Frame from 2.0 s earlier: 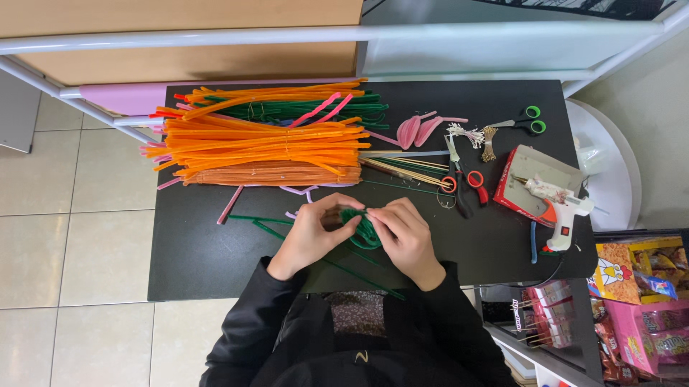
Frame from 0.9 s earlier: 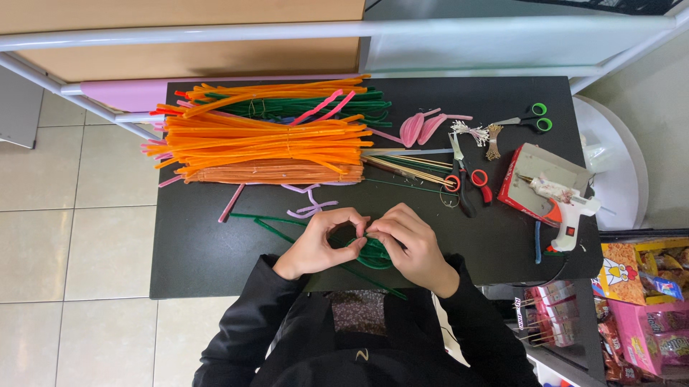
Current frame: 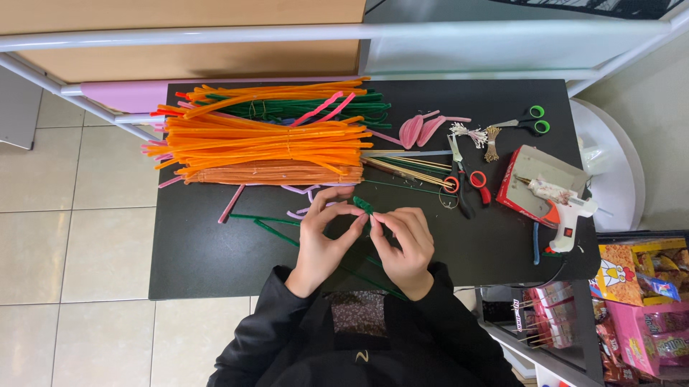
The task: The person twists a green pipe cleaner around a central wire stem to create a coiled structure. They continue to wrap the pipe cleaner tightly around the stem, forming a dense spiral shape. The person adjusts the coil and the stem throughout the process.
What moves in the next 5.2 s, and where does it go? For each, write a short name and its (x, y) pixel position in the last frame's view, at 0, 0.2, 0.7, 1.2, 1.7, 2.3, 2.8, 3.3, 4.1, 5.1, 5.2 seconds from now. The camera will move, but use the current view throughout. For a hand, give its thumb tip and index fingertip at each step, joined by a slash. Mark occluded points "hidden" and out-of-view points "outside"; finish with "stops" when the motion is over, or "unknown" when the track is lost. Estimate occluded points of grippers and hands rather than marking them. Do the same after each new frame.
green pipe cleaner coil: (364, 212) (365, 211) (364, 210) (365, 214) (363, 224) (364, 217) (368, 216) (362, 221) (362, 212) (362, 166) (365, 165)
left hand: (364, 218)/(362, 212) (367, 219)/(365, 214) (364, 217)/(362, 214) (363, 215)/(360, 211) (372, 211)/(372, 206) (363, 200)/(365, 192) (369, 209)/(368, 201) (362, 209)/(364, 205) (362, 211)/(359, 207) (358, 163)/(359, 157) (359, 160)/(360, 156)
right hand: (376, 216)/(372, 216) (377, 216)/(373, 214) (377, 221)/(370, 217) (376, 222)/(371, 220) (367, 225)/(371, 210) (366, 225)/(368, 218) (356, 234)/(358, 232) (372, 218)/(370, 218) (372, 214)/(375, 216) (360, 162)/(362, 163) (363, 160)/(363, 162)

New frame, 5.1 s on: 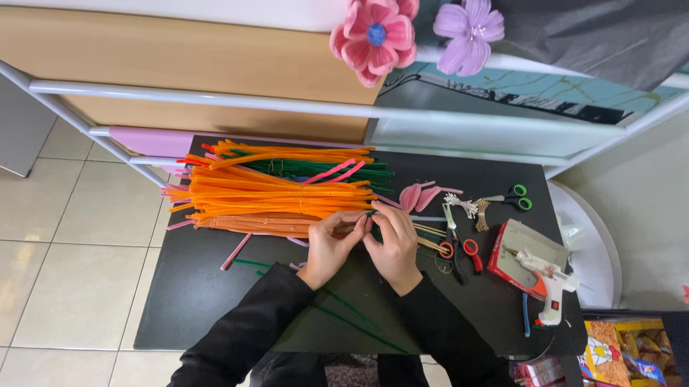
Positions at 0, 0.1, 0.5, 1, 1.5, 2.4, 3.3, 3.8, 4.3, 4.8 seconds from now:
green pipe cleaner coil: (371, 223) (374, 221) (379, 219) (366, 221) (366, 226) (363, 223) (355, 227) (354, 217) stops
left hand: (369, 220)/(370, 214) (370, 217)/(370, 213) (366, 210)/(367, 207) (363, 214)/(365, 209) (363, 217)/(365, 211) (352, 206)/(353, 201) (356, 205)/(356, 208) (361, 212)/(358, 207) stops
right hand: (369, 218)/(371, 220) (372, 217)/(372, 219) (370, 213)/(370, 213) (370, 213)/(371, 212) (368, 217)/(371, 218) (367, 214)/(364, 209) (351, 227)/(354, 225) (347, 232)/(346, 229) (349, 227)/(345, 225) (351, 227)/(348, 229)

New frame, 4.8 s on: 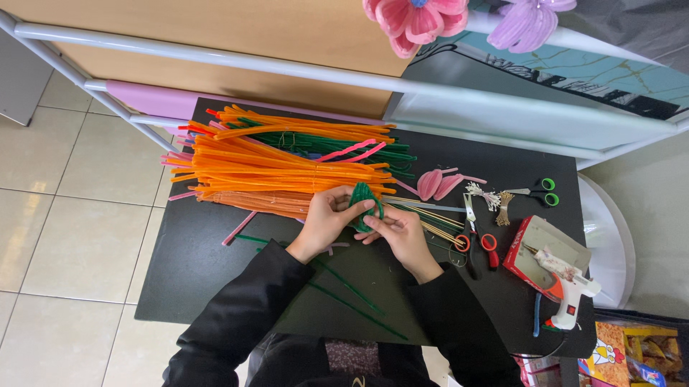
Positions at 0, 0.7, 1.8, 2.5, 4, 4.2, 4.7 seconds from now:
green pipe cleaner coil: (365, 205) (381, 193) (379, 193) (372, 209) (348, 189) stops
long green pipe cleaner: (324, 266) (324, 266) (324, 266) (324, 266) (418, 226) (401, 241) (394, 250)
left hand: (377, 205)/(375, 196) (379, 206)/(382, 196) (378, 205)/(380, 199) (384, 212)/(385, 203) (351, 193)/(353, 179) (351, 194)/(354, 180) (353, 197)/(354, 187)
right hand: (365, 219)/(361, 220) (388, 204)/(402, 193) (382, 205)/(387, 200) (382, 208)/(383, 205) (440, 253)/(437, 240) (415, 260)/(408, 253) (409, 271)/(400, 267)

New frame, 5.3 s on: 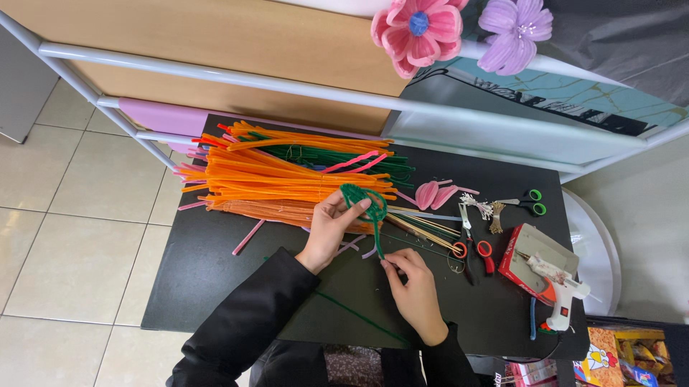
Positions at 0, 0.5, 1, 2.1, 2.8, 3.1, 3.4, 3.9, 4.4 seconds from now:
green pipe cleaner coil: (363, 202) (375, 219) (382, 232) (388, 245) (391, 256) (380, 227) (373, 216) (369, 210) (374, 213)
long green pipe cleaner: (381, 256) (369, 296) (386, 291) (411, 218) (429, 176) (424, 168) (416, 153) (401, 123) (414, 143)
left hand: (365, 206)/(366, 203) (385, 221)/(378, 198) (384, 236)/(386, 218) (386, 249)/(388, 250) (396, 260)/(374, 263) (387, 229)/(388, 218) (384, 216)/(383, 208) stops
right hand: (385, 263)/(380, 261) (397, 225)/(389, 218) (403, 228)/(403, 231) (438, 181)/(434, 181) (457, 107)/(452, 105) (458, 197)/(459, 196) (443, 211)/(446, 199) (383, 229)/(383, 227) (382, 231)/(380, 228)

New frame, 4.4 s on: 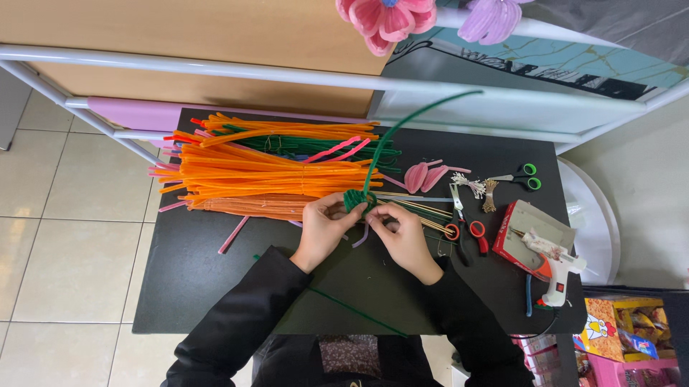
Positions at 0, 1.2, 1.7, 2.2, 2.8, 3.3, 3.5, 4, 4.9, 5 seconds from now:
long green pipe cleaner: (396, 126) (315, 115) (356, 113) (379, 130) (403, 142) (389, 141) (383, 140) (394, 140) (428, 175) (417, 169)
left hand: (368, 207)/(362, 195) (364, 201)/(361, 196) (360, 210)/(357, 205) (367, 220)/(364, 215) (368, 215)/(367, 208) (369, 212)/(365, 201) (365, 209)/(361, 198) (368, 211)/(364, 202) (371, 203)/(369, 206) (371, 204)/(371, 205)
right hand: (369, 220)/(368, 217) (370, 215)/(368, 209) (375, 214)/(371, 213) (372, 212)/(370, 213) (373, 210)/(372, 212) (371, 211)/(370, 210) (370, 213)/(368, 208) (367, 212)/(369, 207) (368, 213)/(374, 210) (379, 208)/(384, 205)

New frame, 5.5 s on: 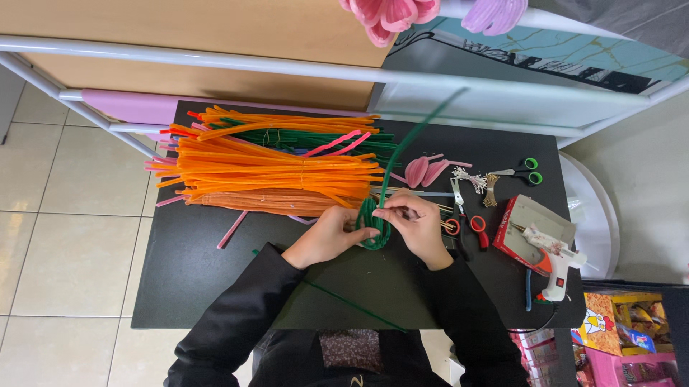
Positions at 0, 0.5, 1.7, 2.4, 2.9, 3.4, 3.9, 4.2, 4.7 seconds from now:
green pipe cleaner coil: (372, 224) (372, 224) (350, 202) (355, 203) (358, 204) (356, 203) (356, 204) (361, 208) (361, 209)
long green pipe cleaner: (408, 139) (418, 146) (342, 113) (364, 119) (377, 122) (362, 121) (370, 127) (376, 131) (382, 135)
left hand: (372, 232)/(371, 234) (378, 223)/(376, 229) (362, 198)/(365, 196) (366, 198)/(367, 206) (365, 203)/(366, 212) (367, 199)/(366, 208) (367, 201)/(360, 217) (367, 206)/(358, 223) (369, 206)/(359, 225)
right hand: (374, 212)/(381, 211) (371, 204)/(381, 203) (365, 213)/(366, 204) (366, 216)/(369, 219) (366, 223)/(372, 223) (366, 220)/(370, 219) (365, 222)/(372, 222) (365, 230)/(374, 228) (365, 230)/(373, 228)

